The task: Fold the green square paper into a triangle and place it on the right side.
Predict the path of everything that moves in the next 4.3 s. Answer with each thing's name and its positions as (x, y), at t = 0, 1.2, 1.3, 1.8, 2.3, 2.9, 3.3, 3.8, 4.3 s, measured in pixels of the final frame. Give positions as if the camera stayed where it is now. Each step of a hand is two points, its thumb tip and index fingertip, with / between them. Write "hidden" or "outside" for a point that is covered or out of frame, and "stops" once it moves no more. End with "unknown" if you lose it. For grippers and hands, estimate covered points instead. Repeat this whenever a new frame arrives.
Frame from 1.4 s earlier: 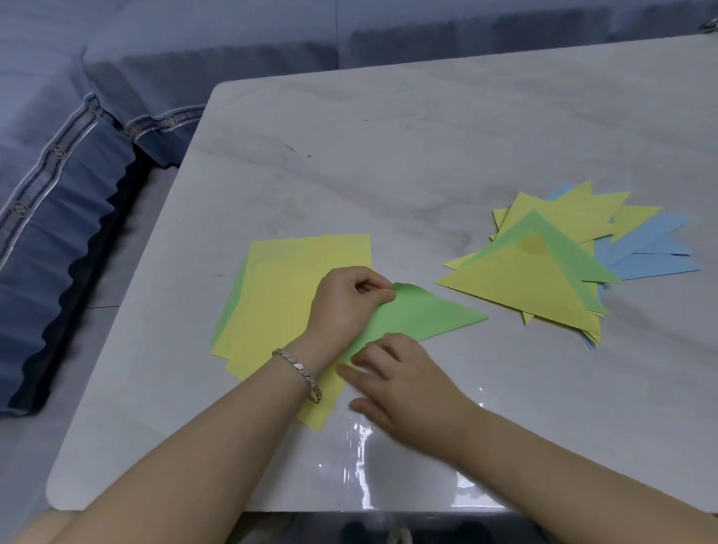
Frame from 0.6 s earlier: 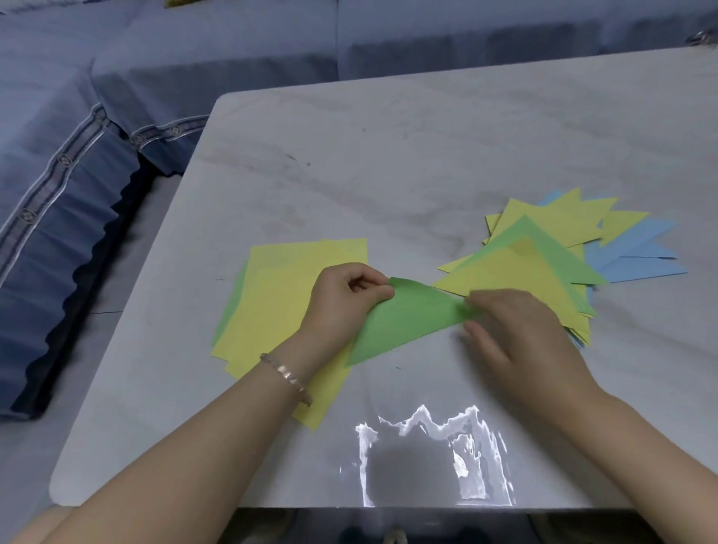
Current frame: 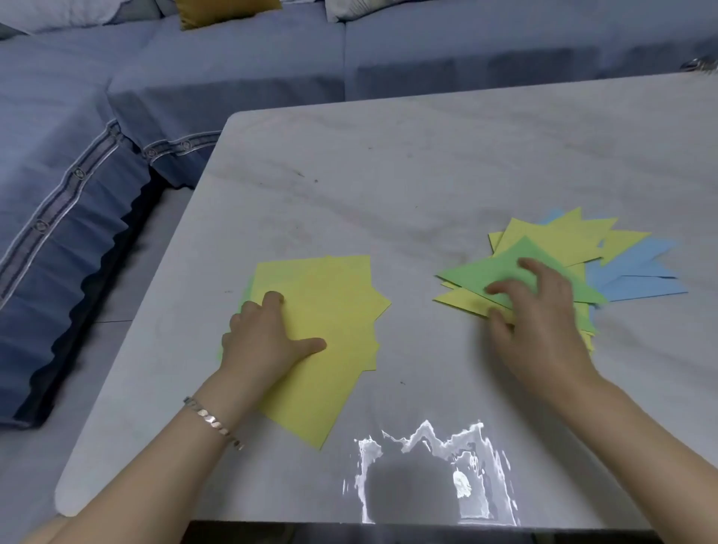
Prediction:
yellow paper square: (314, 359) (423, 368) (423, 370) (427, 364) (424, 366) (419, 375) (396, 345) (411, 341) (413, 338)
left hand: (325, 340)/(281, 300) (409, 313)/(418, 324) (423, 332)/(423, 328) (415, 336)/(418, 320) (411, 334)/(418, 315) (423, 332)/(421, 321) (409, 308)/(406, 310) stops
right hand: (496, 319)/(487, 300) (413, 344)/(427, 347) (416, 342)/(430, 336) (429, 336)/(435, 320) (428, 332)/(432, 315) (423, 332)/(421, 322) (421, 338)/(411, 327) (411, 387)/(403, 371) (365, 408)/(357, 389)

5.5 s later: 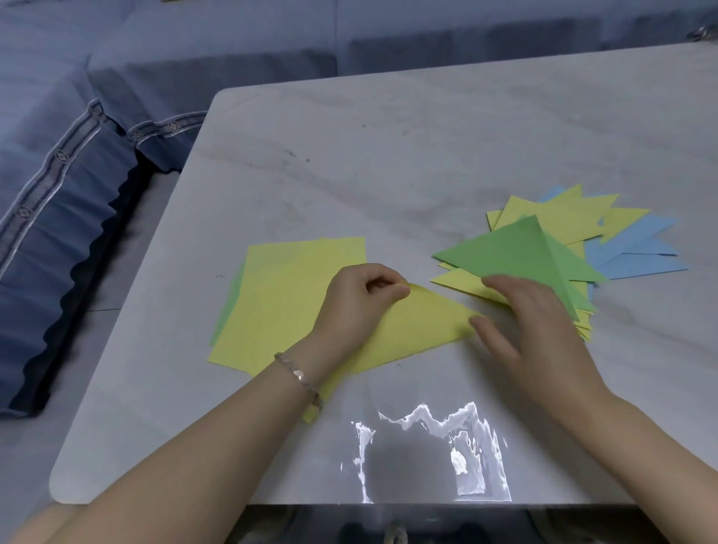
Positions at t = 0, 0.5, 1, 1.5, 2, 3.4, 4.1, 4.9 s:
yellow paper square: (417, 325) (523, 233) (539, 235) stops
yellow paper square: hidden (303, 337) (303, 335) (297, 331) (386, 324) (419, 353) (408, 321) (408, 325)
left hand: (407, 286)/(410, 288) (320, 312)/(272, 273) (305, 317)/(249, 266) (268, 284)/(268, 286) (372, 298)/(382, 306) (423, 303)/(417, 304) (398, 292)/(396, 294) (397, 292)/(397, 294)
right hand: (468, 321)/(474, 286) (508, 295)/(503, 268) (428, 316)/(422, 300) (419, 345)/(395, 314) (408, 347)/(408, 357) (425, 305)/(420, 298) (410, 369)/(400, 355) (445, 364)/(443, 349)

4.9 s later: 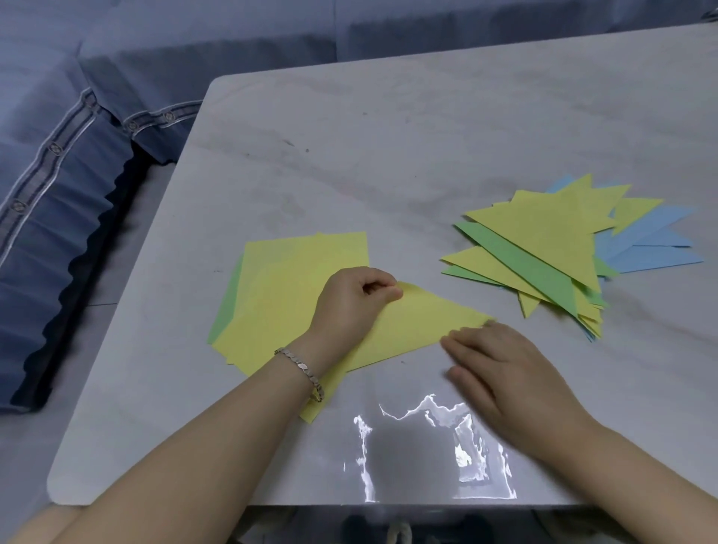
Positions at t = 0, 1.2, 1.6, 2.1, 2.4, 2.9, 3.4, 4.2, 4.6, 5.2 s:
yellow paper square: (413, 322) (511, 264) (520, 270) stops
yellow paper square: hidden (306, 332) (289, 314) (267, 314) (254, 296) (378, 333) (408, 350) (428, 363) stops
yellow paper square: hidden hidden (307, 247) (277, 247) (294, 277) stops
left hand: (400, 287)/(401, 289) (319, 312)/(267, 272) (283, 282)/(261, 252) (220, 266)/(225, 268) (213, 238)/(218, 241) (346, 246)/(348, 258) (407, 296)/(421, 314) (422, 322)/(423, 299) (423, 327)/(426, 301) (418, 321)/(423, 300)
right hand: (451, 362)/(448, 345) (496, 302)/(482, 289) (424, 331)/(402, 313) (431, 335)/(410, 321) (425, 337)/(405, 319) (420, 349)/(404, 338) (420, 338)/(428, 350) (429, 317)/(429, 308) stops

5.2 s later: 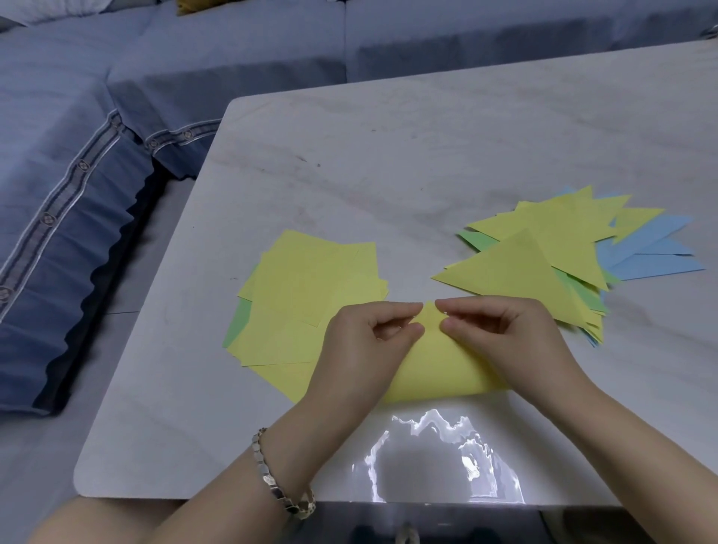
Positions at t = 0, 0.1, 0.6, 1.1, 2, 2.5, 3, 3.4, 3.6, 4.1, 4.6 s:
yellow paper square: (435, 363) (436, 363) (420, 330) (428, 319) (433, 324) (451, 330) (492, 270) (518, 269) (535, 301) stops
yellow paper square: (309, 282) (309, 282) (309, 282) (309, 282) (309, 282) (309, 282) (316, 283) (331, 250) (403, 275) (378, 331) (366, 345)
left hand: (423, 324)/(428, 303) (426, 318)/(432, 306) (423, 296)/(421, 295) (418, 296)/(416, 296) (417, 296)/(415, 299) (442, 303)/(444, 302) (333, 310)/(288, 270) (308, 283)/(326, 275) (354, 290)/(386, 278) (368, 311)/(366, 311) (354, 313)/(358, 315)
right hand: (435, 322)/(434, 307) (436, 320)/(432, 308) (442, 320)/(426, 297) (417, 384)/(412, 359) (485, 361)/(489, 337) (462, 334)/(467, 312) (525, 306)/(506, 287) (433, 312)/(420, 260) (427, 301)/(412, 276) (424, 357)/(402, 362) (411, 362)/(404, 371)

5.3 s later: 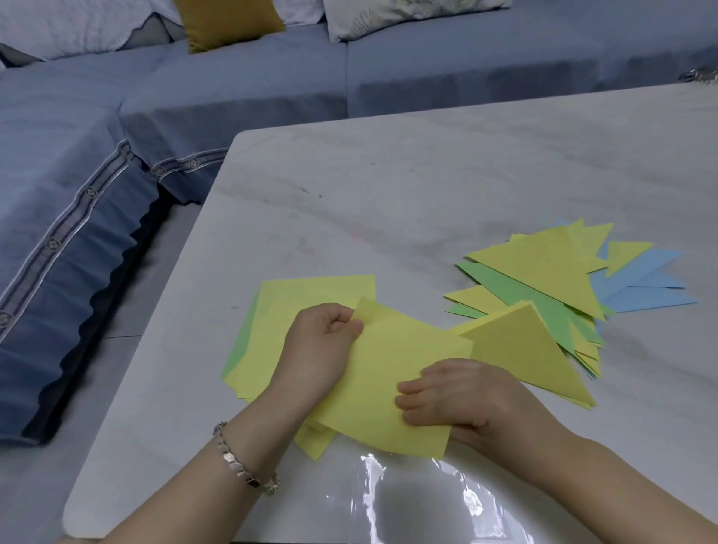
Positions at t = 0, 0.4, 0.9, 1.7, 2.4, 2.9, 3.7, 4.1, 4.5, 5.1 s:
yellow paper square: (381, 379) (393, 362) (422, 387) (432, 391) (425, 399) (403, 373) (413, 360) (421, 362) (426, 365) (434, 385)
left hand: (359, 319)/(364, 335) (385, 325)/(392, 337) (416, 352)/(419, 333) (422, 355)/(429, 327) (427, 342)/(428, 328) (412, 326)/(414, 329) (409, 325)/(410, 329) (411, 326)/(411, 330) (408, 326)/(411, 331) (420, 325)/(428, 326)
right hand: (412, 398)/(399, 413) (415, 375)/(415, 377) (420, 344)/(430, 338) (428, 342)/(432, 335) (429, 343)/(425, 337) (424, 401)/(416, 380) (383, 426)/(376, 410) (404, 434)/(400, 411) (473, 389)/(464, 385) (461, 366)/(465, 365)

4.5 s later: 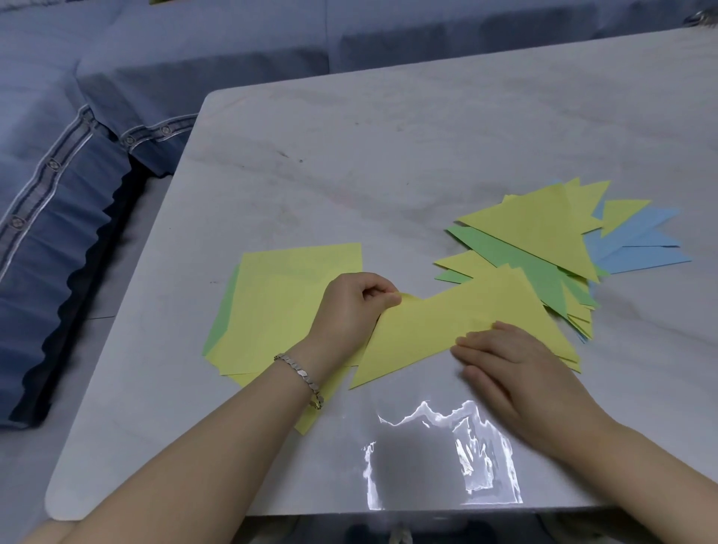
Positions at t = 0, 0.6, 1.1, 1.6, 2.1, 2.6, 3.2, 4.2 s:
yellow paper square: (413, 334) (420, 359) (473, 302) (510, 283) stops
large yellow paper square: (288, 303) (288, 303) (297, 302) (305, 304) (334, 305) (351, 318) (381, 345) (414, 365)
left hand: (397, 295)/(400, 300) (408, 293)/(416, 294) (295, 309)/(227, 267) (270, 280)/(272, 286) (298, 297)/(299, 271) (327, 272)/(332, 265) (358, 273)/(362, 277) (391, 322)/(394, 298)
right hand: (464, 357)/(455, 353) (451, 334)/(455, 333) (447, 362)/(449, 329) (434, 349)/(407, 298) (416, 333)/(399, 334) (426, 336)/(424, 347) (411, 321)/(417, 315) (430, 313)/(433, 290)

